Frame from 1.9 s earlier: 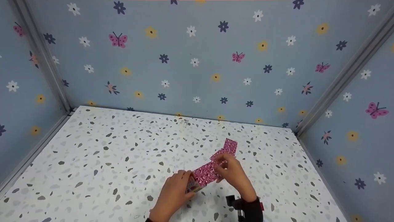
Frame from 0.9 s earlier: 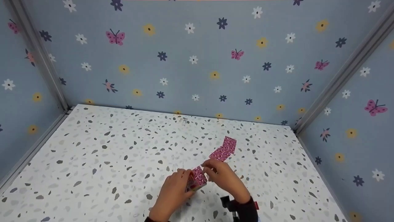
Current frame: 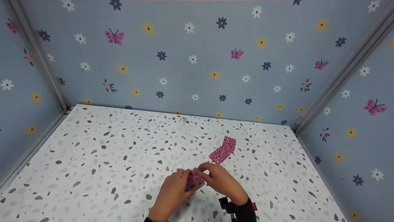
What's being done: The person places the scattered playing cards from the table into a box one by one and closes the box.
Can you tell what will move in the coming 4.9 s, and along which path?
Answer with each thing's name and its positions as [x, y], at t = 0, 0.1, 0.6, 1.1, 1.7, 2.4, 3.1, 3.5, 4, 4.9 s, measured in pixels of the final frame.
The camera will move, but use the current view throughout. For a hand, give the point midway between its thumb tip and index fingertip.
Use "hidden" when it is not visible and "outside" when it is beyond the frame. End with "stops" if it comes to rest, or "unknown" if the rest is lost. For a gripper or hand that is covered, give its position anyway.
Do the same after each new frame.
pink patterned playing card: [219, 155] [219, 155] [219, 155] [219, 155] [219, 154] [218, 155] [214, 169] [213, 174] [212, 175] [212, 180]
pink patterned playing card: [229, 144] [229, 144] [229, 144] [229, 144] [229, 144] [223, 142] [214, 150] stops
right hand: [193, 170] [193, 170] [203, 163] [218, 151] [219, 151] [215, 154] [210, 168] [211, 176] [212, 176] [213, 174]

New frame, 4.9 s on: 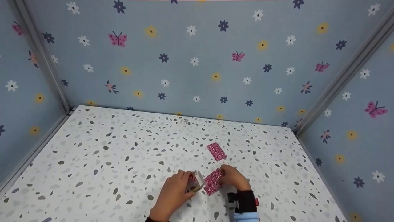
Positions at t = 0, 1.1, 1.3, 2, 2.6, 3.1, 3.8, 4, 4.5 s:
pink patterned playing card: [214, 181] [213, 165] [210, 168] [206, 175] [201, 175] hidden hidden hidden hidden
right hand: [215, 175] [216, 156] [214, 158] [208, 164] [203, 163] [198, 168] [215, 150] [216, 151] [214, 154]

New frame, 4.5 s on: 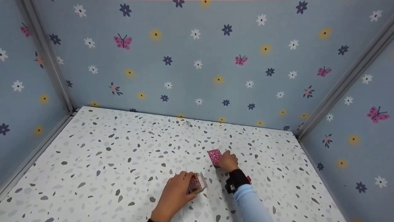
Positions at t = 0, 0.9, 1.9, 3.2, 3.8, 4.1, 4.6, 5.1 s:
pink patterned playing card: [215, 157] [220, 164] [212, 175] [202, 180] hidden hidden hidden hidden
right hand: [216, 157] [221, 160] [214, 163] [202, 170] [201, 174] [202, 175] [199, 177] [197, 176]

